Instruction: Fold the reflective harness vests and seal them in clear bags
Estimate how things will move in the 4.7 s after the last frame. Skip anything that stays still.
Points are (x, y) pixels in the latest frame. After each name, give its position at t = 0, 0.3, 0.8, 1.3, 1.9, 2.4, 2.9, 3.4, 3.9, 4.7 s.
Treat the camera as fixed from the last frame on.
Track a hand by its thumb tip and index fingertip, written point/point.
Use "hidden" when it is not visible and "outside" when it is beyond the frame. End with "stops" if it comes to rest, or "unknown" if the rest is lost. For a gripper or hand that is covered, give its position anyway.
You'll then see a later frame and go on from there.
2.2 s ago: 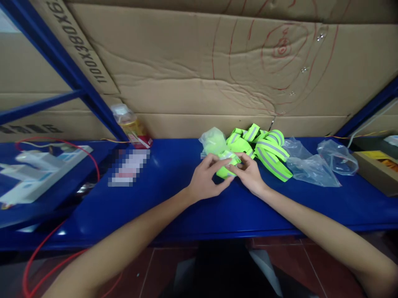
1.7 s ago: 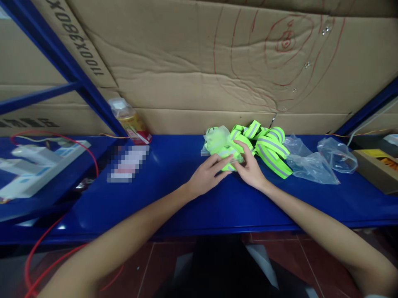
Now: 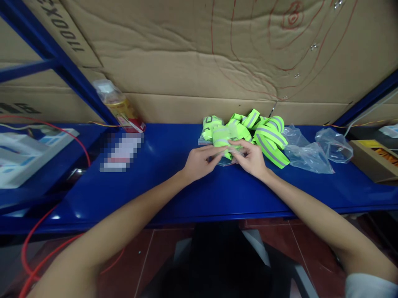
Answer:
left hand: (222, 154)/(228, 148) (216, 150)/(224, 150) (217, 153)/(226, 155) (219, 161)/(227, 148) (217, 151)/(222, 144) (219, 153)/(219, 155) (217, 154)/(216, 158) (218, 157)/(219, 159) (222, 157)/(220, 157) (219, 152)/(218, 154)
right hand: (229, 150)/(227, 143) (222, 161)/(224, 140) (230, 150)/(227, 141) (232, 149)/(228, 136) (231, 152)/(229, 137) (229, 154)/(228, 153) (226, 158)/(228, 157) (225, 159)/(226, 160) (227, 157)/(226, 160) (232, 153)/(229, 154)

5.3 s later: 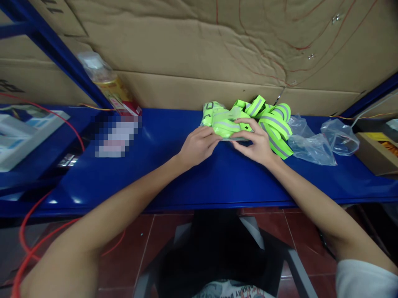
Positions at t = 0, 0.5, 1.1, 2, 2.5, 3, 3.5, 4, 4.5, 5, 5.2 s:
right hand: (234, 140)/(231, 139) (234, 140)/(232, 140) (233, 142)/(229, 142) (234, 143)/(230, 143) (232, 146)/(228, 146) (232, 147)/(228, 148) (231, 147)/(227, 147) (231, 146)/(228, 147) (231, 145)/(227, 146) (231, 144)/(227, 144) (228, 146)/(226, 144)

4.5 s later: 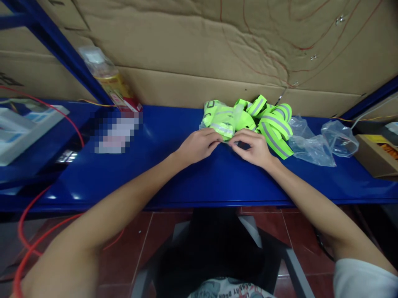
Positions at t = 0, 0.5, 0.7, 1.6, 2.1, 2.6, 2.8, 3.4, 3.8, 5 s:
folded neon vest in clear bag: (224, 124) (226, 124) (225, 124) (229, 125) (228, 125) (224, 121) (193, 111) (192, 115) stops
neon reflective harness vest with black buckle: (244, 118) (244, 118) (244, 118) (244, 118) (244, 118) (244, 118) (244, 118) (244, 118) (243, 119) (258, 158)
left hand: (218, 142)/(221, 142) (218, 143)/(222, 143) (215, 141)/(220, 143) (221, 144)/(222, 144) (224, 143)/(221, 142) (210, 125)/(213, 125) (173, 99)/(176, 101) (202, 126)/(200, 126) (201, 130)/(203, 121) (226, 158)/(236, 130)
right hand: (231, 144)/(227, 145) (231, 143)/(227, 143) (228, 145)/(226, 144) (229, 145)/(226, 143) (232, 145)/(229, 139) (234, 139)/(240, 117) (233, 139)/(239, 117) (238, 135)/(235, 134) (238, 133)/(243, 116) (238, 141)/(229, 138)

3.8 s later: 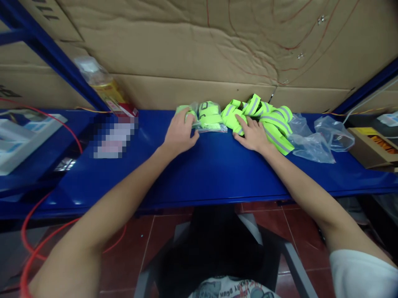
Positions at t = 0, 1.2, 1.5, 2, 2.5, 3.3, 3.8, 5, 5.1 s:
neon reflective harness vest with black buckle: (235, 118) (242, 153) (229, 152) (226, 137) (230, 155) (225, 157) (222, 153) (218, 165) (217, 165)
left hand: (197, 131)/(198, 123) (222, 157)/(229, 129) (213, 148)/(219, 130) (218, 160)/(206, 142) (211, 138)/(218, 137) (219, 138)/(210, 138) (211, 128)/(205, 126) (214, 133)/(211, 140) (206, 119)/(209, 134)
right hand: (233, 132)/(237, 116) (231, 140)/(223, 137) (250, 108)/(229, 116) (228, 141)/(226, 135) (228, 153)/(223, 141) (225, 143)/(227, 129) (231, 133)/(234, 141) (230, 156)/(231, 146) (230, 148)/(233, 140)

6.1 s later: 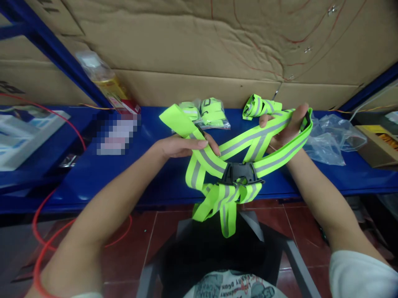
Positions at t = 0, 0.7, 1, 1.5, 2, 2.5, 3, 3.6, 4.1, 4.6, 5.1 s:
neon reflective harness vest with black buckle: (231, 166) (209, 156) (214, 151) (211, 148) (206, 150) (211, 151) (211, 152) (213, 155) (216, 159) (218, 162) (221, 162)
left hand: (214, 141)/(216, 149) (171, 92)/(186, 111) (164, 92)/(177, 108) (147, 84)/(168, 108) (160, 89)/(170, 105) unknown
right hand: (300, 102)/(254, 128) (244, 145)/(243, 137) (256, 109)/(258, 112) (263, 106)/(265, 119) (239, 129)/(253, 124) (252, 116)/(259, 112) (260, 111)/(260, 100) (249, 122)/(248, 107) (249, 116)/(252, 109) (244, 121)/(242, 113) (250, 117)/(237, 119)

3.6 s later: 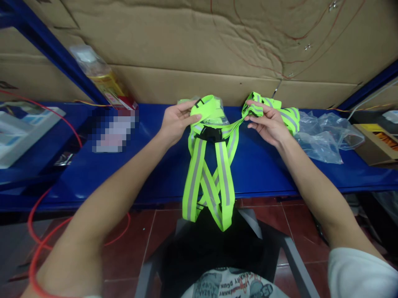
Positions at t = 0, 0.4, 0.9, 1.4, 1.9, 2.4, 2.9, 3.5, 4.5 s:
neon reflective harness vest with black buckle: (212, 153) (214, 157) (217, 159) (220, 160) (219, 162) (218, 163) (219, 163) (220, 165) (223, 164)
left hand: (204, 119)/(201, 104) (212, 124)/(207, 119) (215, 118)/(214, 118) (225, 134)/(224, 133) (222, 138)/(225, 139) (222, 133)/(220, 137) (216, 133)/(208, 140) (216, 141)/(211, 139) (220, 141)/(218, 136)
right hand: (248, 120)/(248, 104) (248, 113)/(251, 107) (243, 118)/(241, 111) (249, 114)/(236, 117) (243, 128)/(233, 117) (230, 142)/(223, 126) (227, 141)/(221, 126) (225, 149)/(225, 142) (228, 149)/(226, 138)

